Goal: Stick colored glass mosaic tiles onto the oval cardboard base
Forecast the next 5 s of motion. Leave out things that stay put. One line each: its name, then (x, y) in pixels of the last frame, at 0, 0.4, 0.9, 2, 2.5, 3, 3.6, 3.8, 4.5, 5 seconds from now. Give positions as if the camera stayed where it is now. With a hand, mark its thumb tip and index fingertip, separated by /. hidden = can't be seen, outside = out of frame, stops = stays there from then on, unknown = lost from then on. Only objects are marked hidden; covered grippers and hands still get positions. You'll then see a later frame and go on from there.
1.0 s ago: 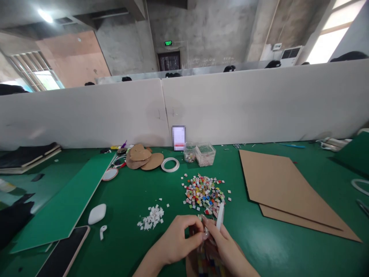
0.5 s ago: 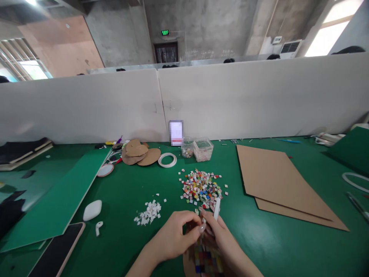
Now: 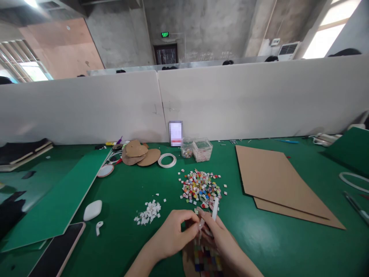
left hand: (198, 224)/(200, 236) (201, 223)/(201, 235) (200, 227)/(200, 234) (200, 226)/(200, 234) (200, 226)/(199, 237) (199, 226)/(198, 236) (198, 231)/(197, 233) (199, 231)/(198, 233) (198, 229)/(198, 234) (198, 227)/(197, 232)
right hand: (200, 210)/(202, 222) (199, 210)/(200, 219) (200, 210)/(199, 221) (200, 212)/(194, 218) (200, 212)/(194, 217) (199, 213)/(195, 220) (200, 213)/(200, 227) (200, 213)/(202, 230) (199, 213)/(200, 225) (198, 212)/(200, 225)

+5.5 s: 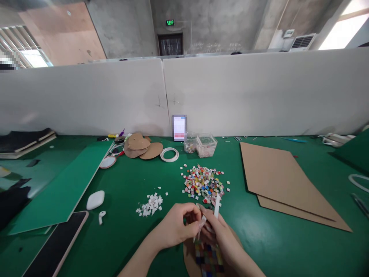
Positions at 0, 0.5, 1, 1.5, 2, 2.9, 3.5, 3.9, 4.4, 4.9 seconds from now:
white double-sided tape roll: (217, 206) (216, 206) (222, 208) (222, 210) (222, 207) (217, 205) (219, 206) (224, 208) (224, 214) (229, 210)
small glass mosaic tile: hidden hidden hidden hidden (199, 212) (201, 203) (202, 200) (203, 200) (198, 206) (196, 243)
left hand: (201, 224)/(200, 227) (201, 224)/(197, 226) (200, 219)/(201, 224) (196, 221)/(195, 226) (193, 220)/(194, 222) (192, 217)/(196, 219) (161, 197)/(155, 206) (189, 198)/(186, 214) (199, 206)/(197, 217) (195, 241)/(190, 260)
right hand: (201, 208)/(202, 218) (200, 208)/(199, 220) (204, 206)/(199, 205) (201, 208)/(193, 210) (202, 208)/(197, 207) (202, 204)/(203, 216) (204, 202)/(206, 219) (204, 204)/(205, 215) (200, 207)/(202, 220) (211, 200)/(209, 217)

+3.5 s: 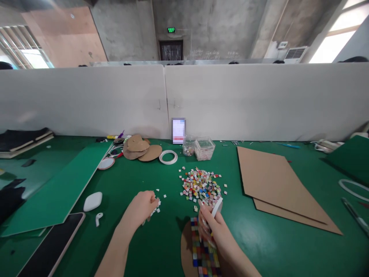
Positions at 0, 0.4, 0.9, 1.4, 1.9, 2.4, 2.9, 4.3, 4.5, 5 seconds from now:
white double-sided tape roll: (217, 208) (222, 210) (221, 216) (226, 212) (224, 212) (224, 212) (225, 214) (228, 221) (229, 221) (232, 221)
small glass mosaic tile: (200, 202) (202, 202) (196, 208) (194, 244) hidden hidden hidden hidden hidden hidden
left hand: (159, 199)/(153, 207) (188, 200)/(185, 216) (197, 208)/(195, 219) (193, 243)/(188, 262) (190, 261)/(193, 275) (190, 262)/(195, 268) (183, 257)/(184, 273) (191, 205)/(196, 206) (192, 201)/(194, 203) (192, 198)/(194, 198)
right hand: (202, 204)/(204, 221) (202, 206)/(203, 217) (198, 209)/(200, 222) (209, 202)/(207, 219) (206, 205)/(206, 221) (205, 205)/(206, 221) (205, 205)/(206, 221) (206, 204)/(205, 206) (205, 200)/(205, 203) (212, 197)/(209, 199)

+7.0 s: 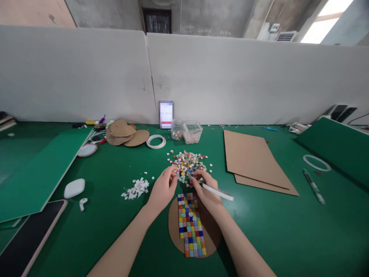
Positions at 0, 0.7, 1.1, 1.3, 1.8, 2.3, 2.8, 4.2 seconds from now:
white double-sided tape roll: (218, 192) (211, 188) (209, 187) (210, 186) (214, 183) (223, 183) (221, 182) (221, 180)
blue glass mosaic tile: (190, 175) (187, 179) (183, 181) (184, 182) (190, 177) hidden hidden hidden
left hand: (177, 176)/(179, 170) (185, 178)/(184, 178) (181, 175)/(182, 177) (181, 175)/(183, 176) (178, 172)/(179, 174) (181, 190)/(177, 189) (180, 185)/(177, 189) (177, 182)/(183, 176)
right hand: (193, 177)/(193, 176) (189, 181)/(185, 181) (186, 183)/(184, 185) (187, 182)/(185, 183) (192, 176)/(191, 179) (196, 174)/(198, 173) (200, 170)/(198, 175) (202, 168)/(201, 175)

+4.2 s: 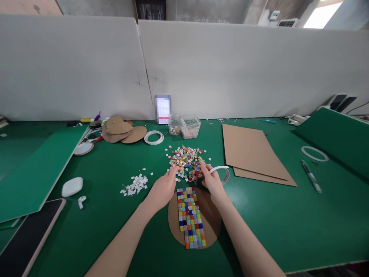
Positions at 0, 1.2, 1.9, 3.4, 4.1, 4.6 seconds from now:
white double-sided tape roll: (219, 174) (219, 175) (220, 168) (204, 174) (202, 179) (200, 182)
left hand: (176, 177)/(181, 171) (179, 173)/(184, 170) (177, 172)/(180, 168) (174, 167)/(176, 176) (184, 174)/(186, 180) (183, 175)/(185, 173)
right hand: (200, 163)/(200, 169) (202, 163)/(199, 168) (201, 163)/(200, 160) (208, 163)/(198, 155) unknown

